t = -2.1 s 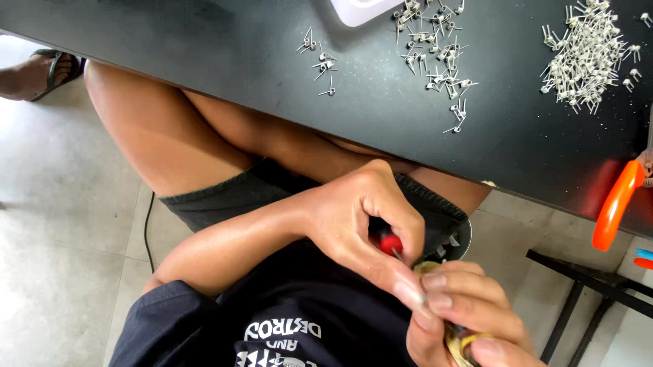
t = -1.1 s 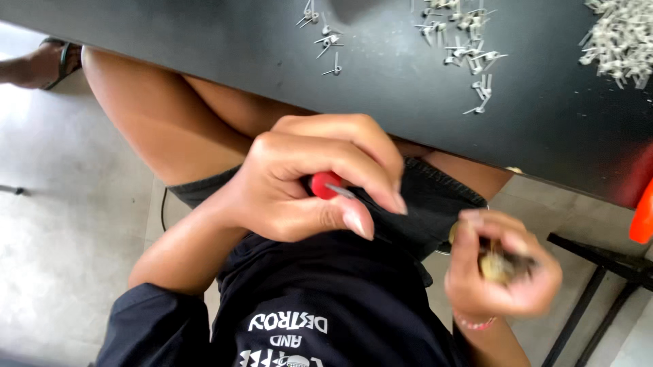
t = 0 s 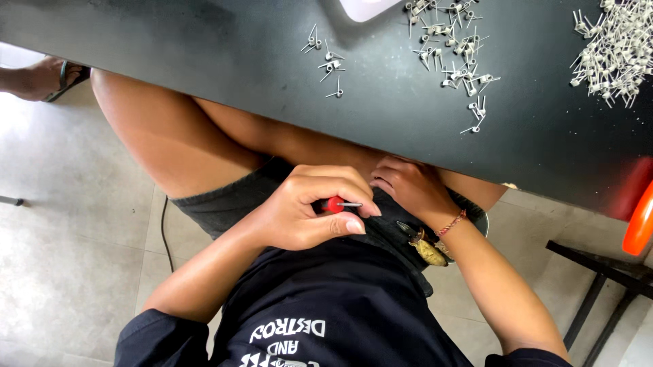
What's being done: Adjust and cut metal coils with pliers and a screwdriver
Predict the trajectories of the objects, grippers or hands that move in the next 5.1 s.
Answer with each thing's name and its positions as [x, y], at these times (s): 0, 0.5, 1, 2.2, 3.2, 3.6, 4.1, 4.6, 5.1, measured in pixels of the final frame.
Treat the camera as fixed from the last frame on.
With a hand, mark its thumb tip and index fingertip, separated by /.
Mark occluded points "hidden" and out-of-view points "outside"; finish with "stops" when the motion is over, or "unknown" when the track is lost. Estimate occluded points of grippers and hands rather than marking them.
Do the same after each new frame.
red-handled screwdriver: [336, 205] [344, 219] [349, 227] [386, 225] [408, 226] [422, 237] [408, 240] [400, 229] [560, 167]
orange-handled wire cutters: [643, 216] [643, 216] [643, 216] [643, 216] [643, 216] [643, 216] [643, 216] outside outside
small metal coil: hidden hidden [432, 218] hidden [461, 244] [463, 242] [467, 239] [471, 234] outside
left hand: [365, 226]/[373, 214] [374, 241]/[384, 230] [381, 251]/[387, 236] [428, 248]/[438, 225] [447, 246]/[459, 225] [461, 263]/[472, 251] [448, 261]/[454, 261] [464, 230]/[466, 228] [629, 156]/outside
right hand: [375, 180]/[377, 182] [405, 213]/[397, 203] [449, 215]/[425, 203] [446, 245]/[445, 237] [494, 238]/[466, 222] [458, 260]/[479, 244] [438, 282]/[462, 262] outside [641, 278]/outside

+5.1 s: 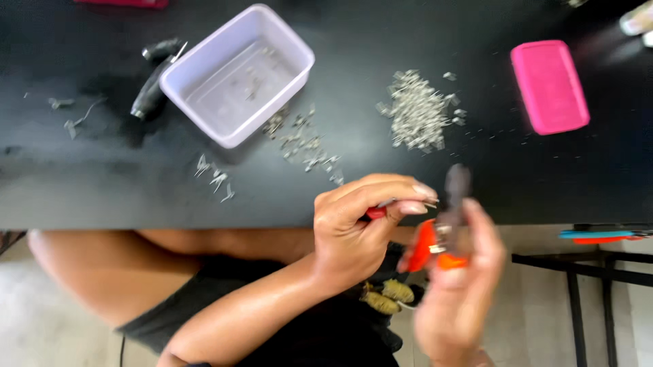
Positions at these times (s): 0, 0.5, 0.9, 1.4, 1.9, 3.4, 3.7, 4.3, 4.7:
red-handled screwdriver: [377, 212] [386, 201] [389, 203] [380, 187] [386, 148] [292, 251] [316, 268] [322, 293] [336, 290]
orange-handled wire cutters: [445, 236] [433, 230] [433, 232] [469, 220] [510, 175] [397, 237] stops
small metal coil: [430, 202] [438, 187] [442, 190] [430, 175] hidden hidden hidden hidden hidden
small metal coil: [339, 181] [339, 181] [339, 181] hidden hidden [345, 193] [359, 259] [380, 280] [361, 287]
left hand: [411, 193]/[420, 199] [420, 179]/[430, 186] [421, 181]/[432, 188] [420, 177]/[422, 173] [380, 149]/[406, 119] [299, 250]/[319, 234] [316, 268]/[324, 265] [336, 297]/[340, 290] [339, 286]/[339, 280]
right hand: [457, 271]/[477, 205] [439, 271]/[455, 219] [439, 273]/[457, 219] [476, 252]/[507, 200] [491, 179]/[545, 139] [354, 189]/[353, 191] [367, 262]/[364, 256] [380, 286]/[399, 276] [373, 287]/[401, 288]

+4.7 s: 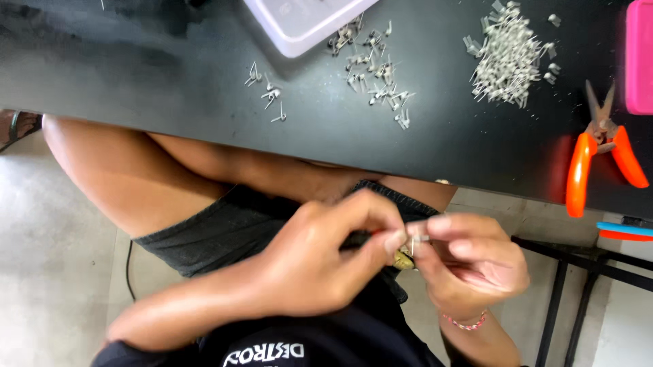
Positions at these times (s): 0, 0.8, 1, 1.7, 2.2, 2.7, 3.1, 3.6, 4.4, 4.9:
red-handled screwdriver: [393, 240] [378, 200] [372, 195] [364, 194] [345, 192] [356, 204] [364, 201] [370, 207] [368, 198] [365, 190]
pliers with yellow wrapped handles: [403, 260] [418, 258] [433, 251] [421, 241] [409, 248] [411, 250] [412, 243] [417, 249] [420, 249] [425, 255]
small metal coil: [414, 241] [396, 197] [385, 189] [379, 185] [362, 185] [368, 198] [371, 191] [381, 198] [379, 190] [385, 184]
left hand: [399, 236]/[396, 229] [398, 197]/[399, 199] [384, 187]/[390, 195] [371, 191]/[380, 187] [363, 192]/[379, 172] [358, 200]/[368, 206] [365, 197]/[378, 199] [370, 204]/[383, 207] [364, 193]/[385, 195] [377, 181]/[384, 173]
right hand: [415, 243]/[451, 249] [417, 269]/[422, 240] [443, 257]/[453, 240] [424, 250]/[441, 245] [404, 251]/[427, 250] [419, 251]/[434, 243] [411, 251]/[430, 247] [431, 256]/[442, 244] [414, 257]/[438, 253] [417, 259]/[444, 261]

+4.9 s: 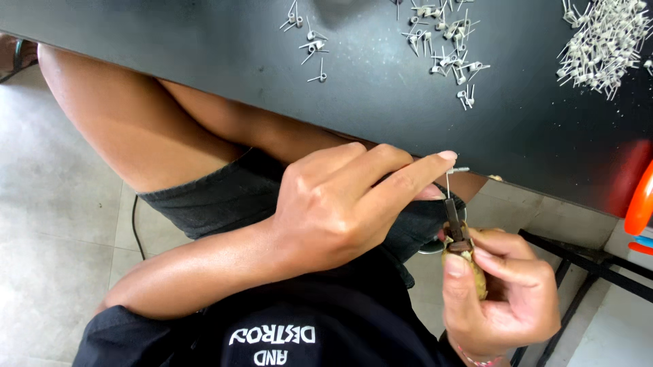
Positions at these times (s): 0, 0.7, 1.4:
red-handled screwdriver: [418, 174] [403, 183] [405, 179]
small metal coil: [449, 171] [446, 181] [431, 177]
left hand: [434, 165]/[447, 157] [420, 182]/[448, 167] [416, 178]/[429, 168]

